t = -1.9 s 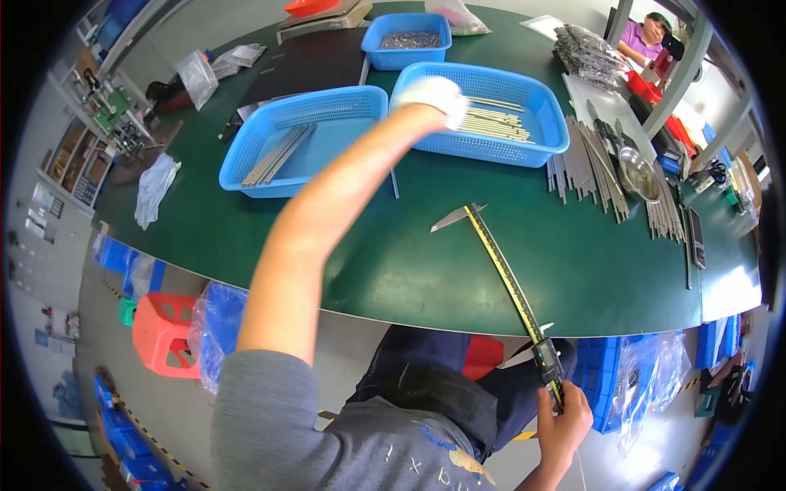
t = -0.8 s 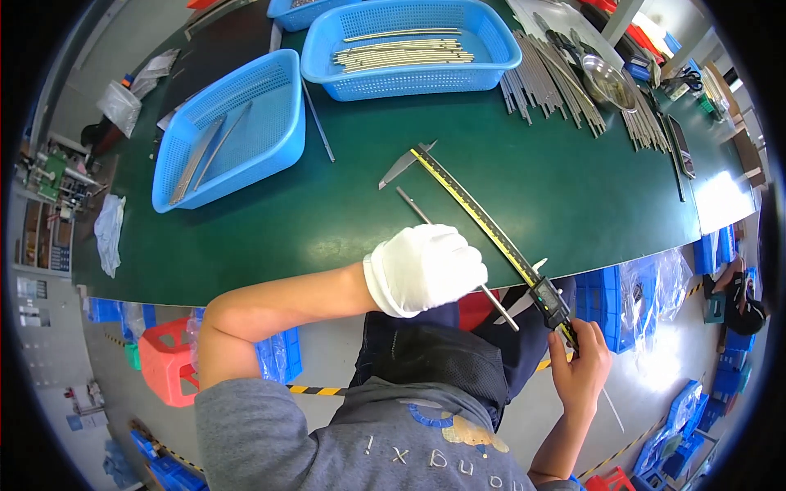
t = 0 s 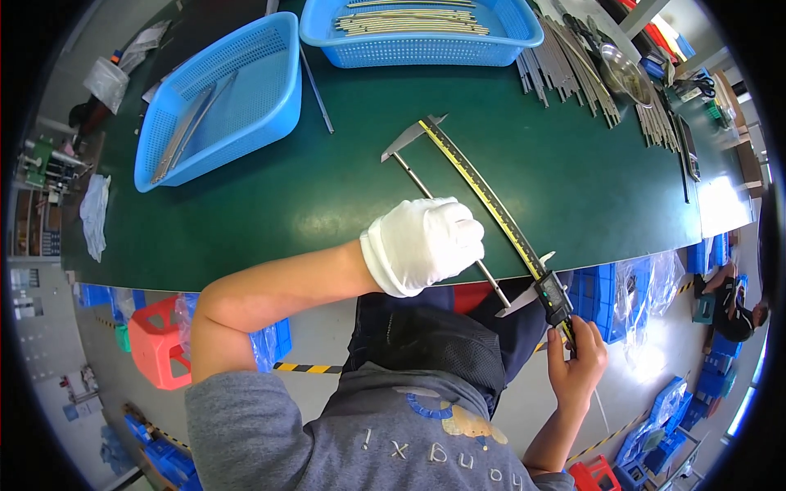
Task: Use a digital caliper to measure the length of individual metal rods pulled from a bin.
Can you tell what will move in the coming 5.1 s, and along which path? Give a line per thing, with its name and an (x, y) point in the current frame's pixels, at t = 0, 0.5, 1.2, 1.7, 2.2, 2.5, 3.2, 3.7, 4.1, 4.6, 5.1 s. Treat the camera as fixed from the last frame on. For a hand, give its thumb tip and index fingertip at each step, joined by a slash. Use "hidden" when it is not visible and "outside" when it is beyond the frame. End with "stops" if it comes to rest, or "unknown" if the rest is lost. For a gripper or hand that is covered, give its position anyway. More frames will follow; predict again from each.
digital caliper: (511, 230) (509, 231) (497, 229) (492, 238) (489, 237) (497, 228) (504, 204) (496, 196) (505, 196) (521, 226) (520, 234)
thin metal rod: (456, 226) (453, 227) (442, 230) (440, 234) (436, 231) (430, 232) (645, 102) hidden hidden hidden hidden
thin metal rod: hidden hidden hidden hidden hidden hidden hidden hidden hidden (445, 201) (470, 234)
left hand: (453, 259)/(473, 250) (449, 259)/(468, 253) (441, 249)/(459, 245) (437, 258)/(467, 248) (426, 253)/(459, 245) (434, 248)/(442, 243) (639, 109)/(642, 112) outside (219, 118)/(216, 110) (444, 220)/(483, 202) (473, 270)/(490, 261)
right hand: (552, 332)/(570, 320) (552, 336)/(568, 320) (548, 337)/(566, 327) (537, 338)/(559, 333) (528, 338)/(555, 329) (542, 314)/(570, 298) (522, 261)/(555, 222) (550, 275)/(583, 234) (565, 278)/(594, 236) (564, 320)/(584, 309) (559, 334)/(579, 324)

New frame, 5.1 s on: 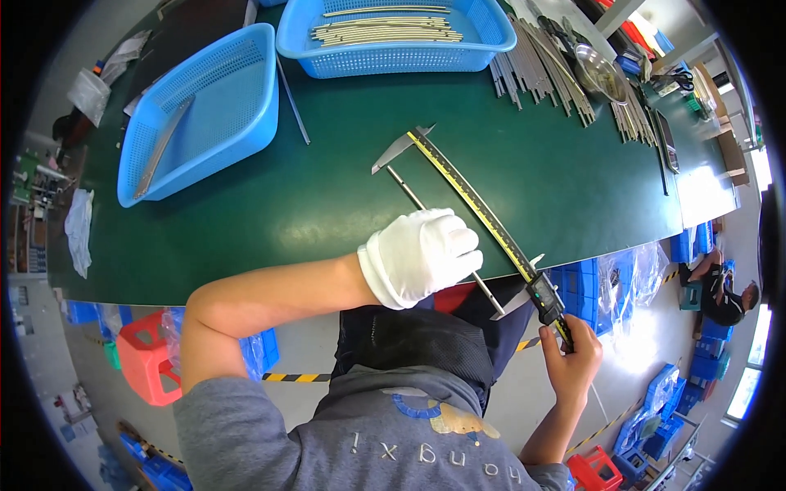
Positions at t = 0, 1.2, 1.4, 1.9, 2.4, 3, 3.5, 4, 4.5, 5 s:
digital caliper: (499, 234) (500, 241) (500, 241) (484, 242) (479, 246) (471, 245) (490, 230) (491, 220) (497, 231) (495, 233)
thin metal rod: (448, 237) (439, 242) (439, 243) (430, 244) (428, 243) (423, 246) (413, 12) hidden hidden hidden
thin metal rod: hidden hidden hidden hidden hidden hidden hidden hidden (333, 87) (447, 233)
left hand: (453, 272)/(469, 263) (433, 278)/(453, 272) (434, 278)/(453, 272) (421, 267)/(445, 263) (418, 263)/(443, 259) (443, 293)/(460, 286) (445, 25)/(442, 21) (187, 99)/(186, 91) (328, 118)/(351, 94) (446, 268)/(465, 260)
right hand: (542, 330)/(562, 320) (545, 342)/(561, 323) (546, 345)/(560, 326) (534, 348)/(552, 335) (524, 347)/(546, 344) (520, 343)/(543, 342) (534, 332)/(553, 331) (542, 321)/(558, 308) (543, 327)/(560, 318) (541, 332)/(558, 323)

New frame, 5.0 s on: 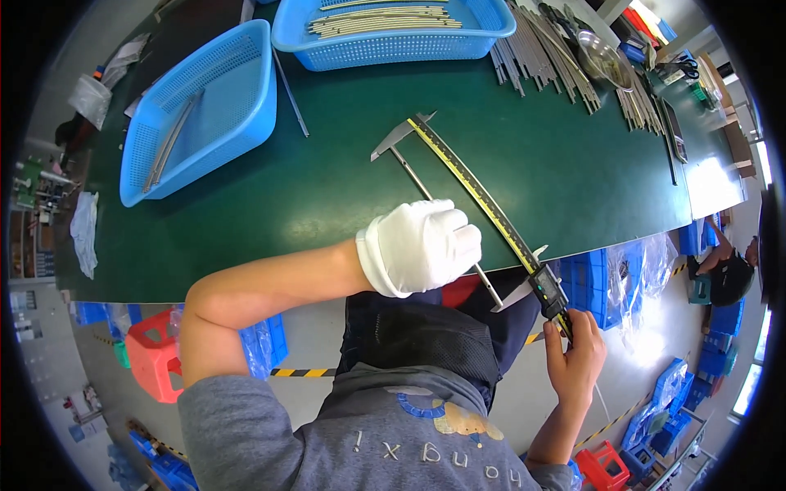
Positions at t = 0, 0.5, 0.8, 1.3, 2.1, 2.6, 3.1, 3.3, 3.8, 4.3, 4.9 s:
digital caliper: (501, 225) (504, 222) (506, 223) (506, 224) (489, 226) (480, 233) (476, 233) (477, 233) (477, 233) (477, 232) (488, 224)
thin metal rod: (451, 225) (447, 222) (447, 222) (446, 226) (434, 227) (425, 228) (423, 228) (423, 228) (422, 228) (422, 226) (433, 225)
left hand: (451, 261)/(469, 252) (458, 261)/(463, 256) (459, 260)/(460, 256) (456, 264)/(454, 260) (423, 249)/(454, 247) (424, 263)/(455, 243) (416, 267)/(453, 244) (417, 267)/(454, 245) (417, 265)/(453, 247) (416, 258)/(446, 251) (426, 255)/(457, 253)
right hand: (548, 326)/(566, 317) (548, 327)/(566, 315) (549, 327)/(567, 315) (550, 331)/(568, 318) (536, 332)/(556, 326) (518, 337)/(545, 321) (516, 336)/(543, 322) (515, 333)/(542, 325) (513, 330)/(540, 327) (516, 327)/(542, 323) (537, 333)/(555, 322)

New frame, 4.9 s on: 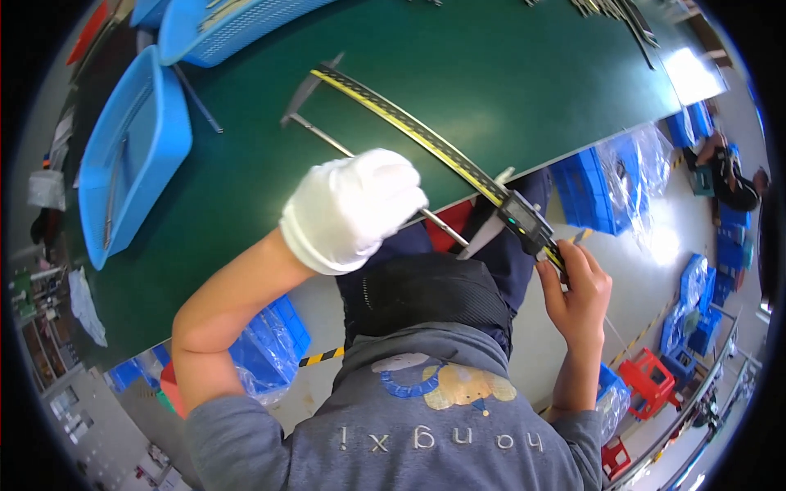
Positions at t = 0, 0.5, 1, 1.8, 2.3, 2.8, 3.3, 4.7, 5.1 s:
digital caliper: (451, 157) (440, 171) (446, 165) (448, 134) (458, 143) (462, 151) (464, 148) (449, 152) (446, 158)
thin metal rod: hidden hidden hidden hidden (120, 83) (400, 173) (392, 167) (375, 175) (374, 178)
left hand: (384, 212)/(416, 200) (388, 232)/(417, 200) (418, 246)/(438, 235) (139, 116)/(134, 113) (136, 93)/(137, 76) (418, 212)/(432, 198) (407, 204)/(418, 188) (382, 203)/(405, 189) (365, 204)/(399, 189)
right hand: (538, 263)/(555, 247) (516, 276)/(542, 248) (523, 263)/(543, 248) (544, 234)/(556, 209) (541, 236)/(557, 224) (541, 244)/(559, 233) (543, 249)/(560, 231) (541, 257)/(554, 235) (531, 262)/(552, 246)

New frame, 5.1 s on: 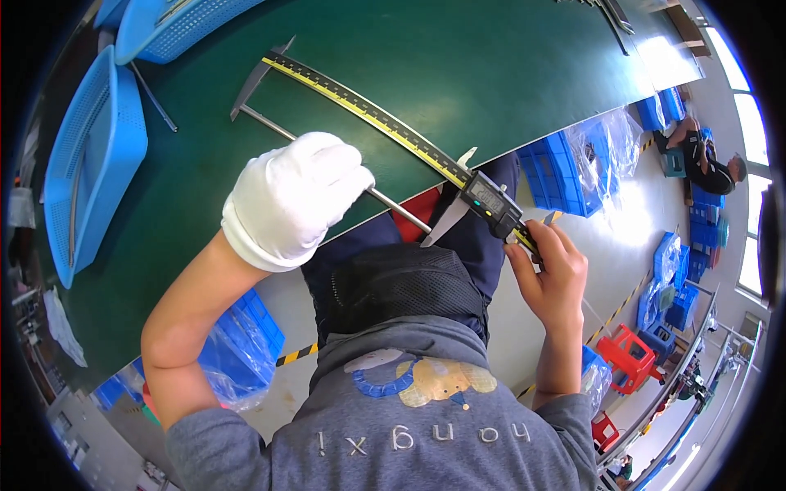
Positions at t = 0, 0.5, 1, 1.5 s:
digital caliper: (411, 142) (407, 156) (403, 129) (388, 102)
thin metal rod: (336, 167) (335, 177) (322, 165) outside
left hand: (328, 195)/(363, 177) (347, 224)/(376, 186) (353, 218)/(378, 202) (565, 9)/(571, 8)
right hand: (504, 246)/(526, 228) (494, 253)/(518, 236) (492, 212)/(517, 190) (448, 173)/(477, 122)

